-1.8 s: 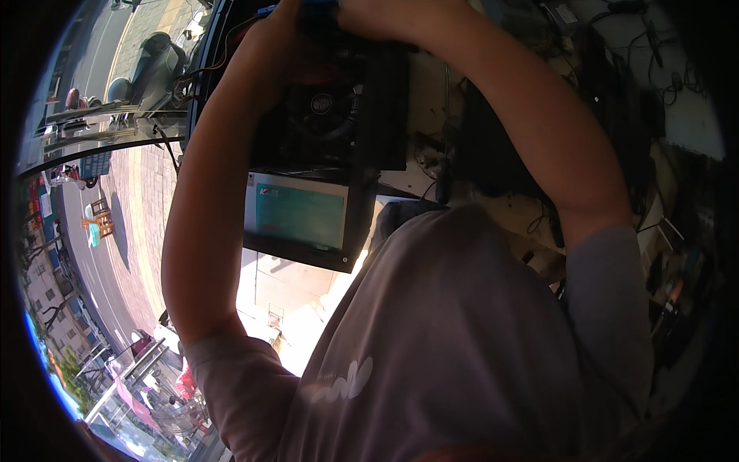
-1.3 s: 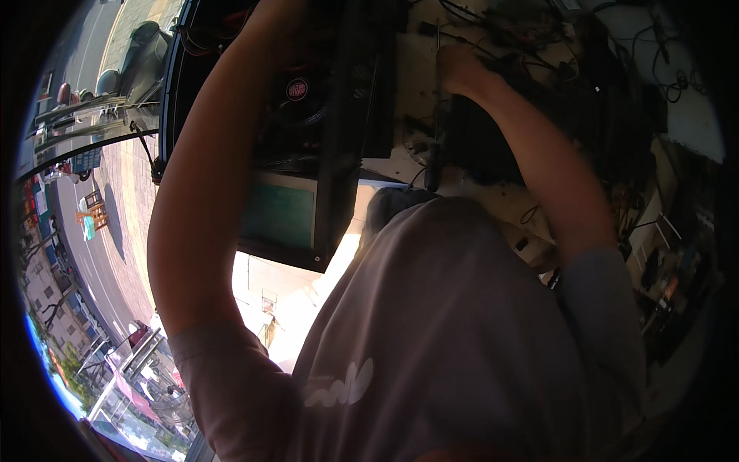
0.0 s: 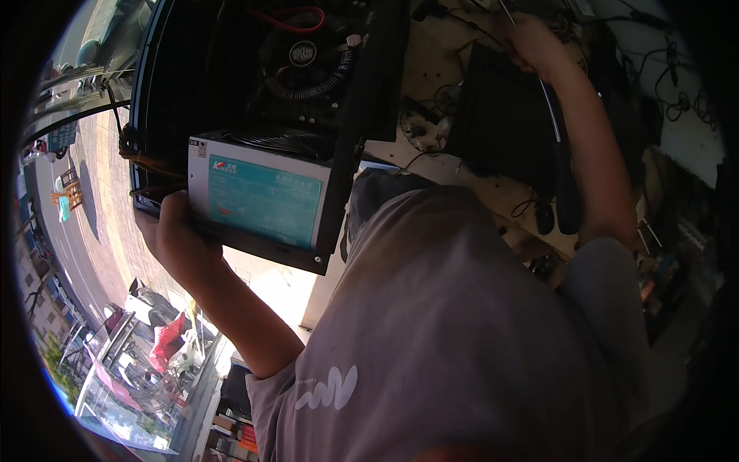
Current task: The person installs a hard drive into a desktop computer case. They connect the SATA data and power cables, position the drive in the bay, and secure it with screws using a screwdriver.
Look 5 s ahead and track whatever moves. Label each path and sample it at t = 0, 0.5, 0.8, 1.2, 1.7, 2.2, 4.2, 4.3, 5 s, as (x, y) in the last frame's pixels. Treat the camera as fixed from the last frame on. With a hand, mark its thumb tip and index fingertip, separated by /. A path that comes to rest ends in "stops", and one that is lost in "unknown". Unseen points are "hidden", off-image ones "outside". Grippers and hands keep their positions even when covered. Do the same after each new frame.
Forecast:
black desktop computer case: (263, 98) (266, 85) (292, 72) (279, 52) (284, 47) (280, 90) stops
long black-handled screwdriver: (547, 102) (543, 22) outside (522, 85) (556, 169) (530, 161) (486, 144) (487, 143) (479, 131)
small clump of metal screws: (416, 129) (416, 129) (416, 129) (416, 129) (416, 129) (416, 129) (418, 142) (419, 141) (458, 149)
left hand: (179, 194)/(160, 176) (173, 183)/(152, 157) (168, 166)/(147, 128) (138, 74)/(137, 30) (144, 51)/(130, 25) (93, 229)/(82, 199) (412, 137)/(409, 130) (412, 138)/(409, 131) (444, 159)/(449, 147)
right hand: (496, 25)/(493, 32) outside outside (460, 86)/(483, 123) (561, 106)/(538, 129) (509, 163)/(501, 179) (477, 157)/(476, 168) (475, 155)/(474, 165) (466, 135)/(455, 132)

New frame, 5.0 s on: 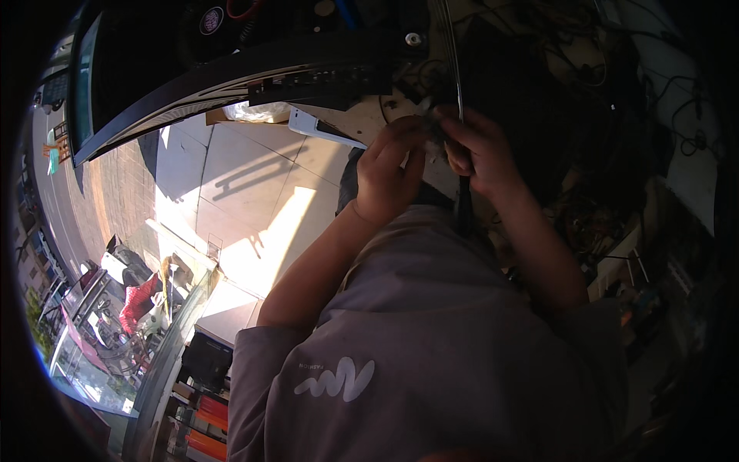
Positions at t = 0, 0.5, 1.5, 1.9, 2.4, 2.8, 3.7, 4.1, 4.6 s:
long black-handled screwdriver: (461, 113) (467, 114) (493, 113) (499, 112) (508, 116) (518, 144) (483, 138) (478, 216) (465, 220)
small clump of metal screws: (432, 132) (428, 138) hidden hidden hidden hidden (398, 121) (398, 121) (400, 149)
left hand: (415, 143)/(421, 128) (411, 139)/(414, 132) (378, 122)/(374, 111) (414, 80)/(415, 68) (421, 61)/(422, 56) (419, 79)/(430, 83) (389, 118)/(385, 107) (386, 135)/(380, 110) (389, 163)/(387, 148)
right hand: (448, 118)/(435, 113) (447, 123)/(442, 121) (480, 126)/(471, 123) (484, 123)/(475, 119) (502, 137)/(489, 133) (539, 192)/(528, 180) (484, 165)/(481, 168) (506, 233)/(506, 231) (492, 235)/(493, 228)

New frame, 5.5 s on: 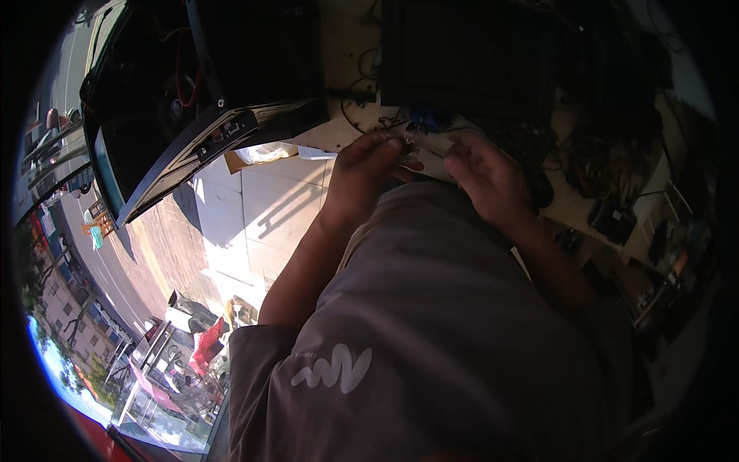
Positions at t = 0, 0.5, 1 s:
small clump of metal screws: (408, 151) (385, 168) hidden
left hand: (395, 144)/(404, 137) (394, 158)/(393, 150) (392, 164)/(395, 161)
right hand: (447, 162)/(448, 159) (407, 159)/(408, 154) (408, 165)/(413, 161)

